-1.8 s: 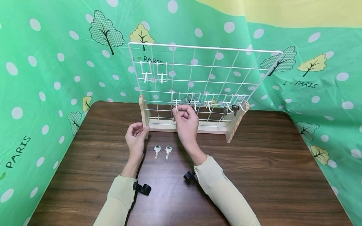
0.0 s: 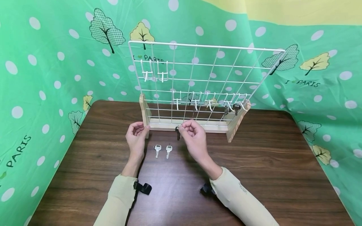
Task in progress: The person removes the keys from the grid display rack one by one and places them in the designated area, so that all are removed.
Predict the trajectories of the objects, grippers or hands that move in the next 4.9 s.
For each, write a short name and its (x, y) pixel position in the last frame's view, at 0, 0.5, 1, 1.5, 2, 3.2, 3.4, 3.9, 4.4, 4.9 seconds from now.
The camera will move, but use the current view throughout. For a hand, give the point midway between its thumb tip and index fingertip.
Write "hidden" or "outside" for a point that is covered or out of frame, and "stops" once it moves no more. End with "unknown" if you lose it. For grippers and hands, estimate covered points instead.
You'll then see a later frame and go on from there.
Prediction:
silver key with ring: (178, 132) (179, 139) (178, 144) (177, 149) (177, 150) stops
right hand: (185, 129) (187, 137) (186, 142) (185, 146) (185, 147) (185, 148) (185, 149) stops

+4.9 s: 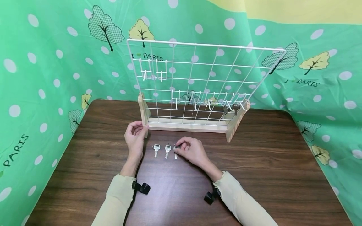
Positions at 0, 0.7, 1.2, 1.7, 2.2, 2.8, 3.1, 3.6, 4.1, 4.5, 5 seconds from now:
silver key with ring: (194, 114) (194, 114) (194, 114) (194, 114) (194, 114) (194, 114) (194, 114) (194, 116) (193, 118) (194, 122) (193, 124)
right hand: (181, 149) (183, 137) (191, 124) (196, 115) (197, 112) (199, 113) (199, 113) (201, 113) (200, 115) (201, 118) (201, 120)

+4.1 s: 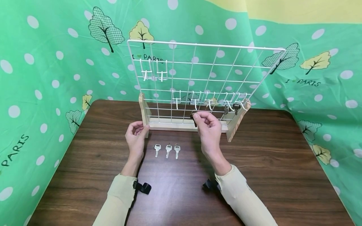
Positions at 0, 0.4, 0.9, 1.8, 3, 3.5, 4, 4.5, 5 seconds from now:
silver key with ring: (193, 119) (194, 122) (193, 125) (198, 132) (189, 144) (187, 148) (186, 151) stops
right hand: (200, 116) (202, 118) (201, 121) (205, 129) (197, 141) (195, 145) stops

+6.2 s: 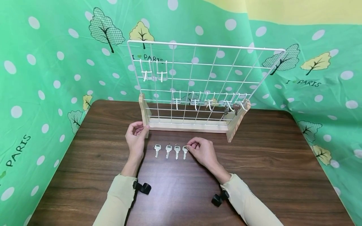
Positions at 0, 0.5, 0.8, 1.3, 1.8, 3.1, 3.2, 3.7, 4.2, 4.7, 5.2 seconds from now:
right hand: (193, 147) (193, 147) (193, 146) (194, 145) (195, 140) (209, 114) (210, 113) (212, 107) (213, 106) (214, 106) (216, 107)

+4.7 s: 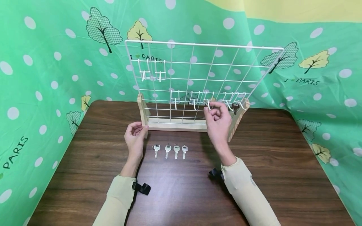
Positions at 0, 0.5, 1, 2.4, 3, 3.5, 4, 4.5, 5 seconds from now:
silver key with ring: (206, 113) (206, 114) (206, 115) (208, 117) (205, 125) (203, 133) (198, 141) (197, 144) (193, 149)
right hand: (213, 106) (215, 107) (215, 108) (219, 111) (216, 120) (213, 128) (207, 136) (205, 139) (202, 144)

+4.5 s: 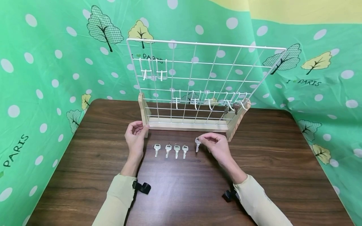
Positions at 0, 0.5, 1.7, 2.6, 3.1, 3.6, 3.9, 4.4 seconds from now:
silver key with ring: (197, 144) (194, 149) stops
right hand: (205, 139) (202, 144) (202, 146) (202, 146) (199, 151) stops

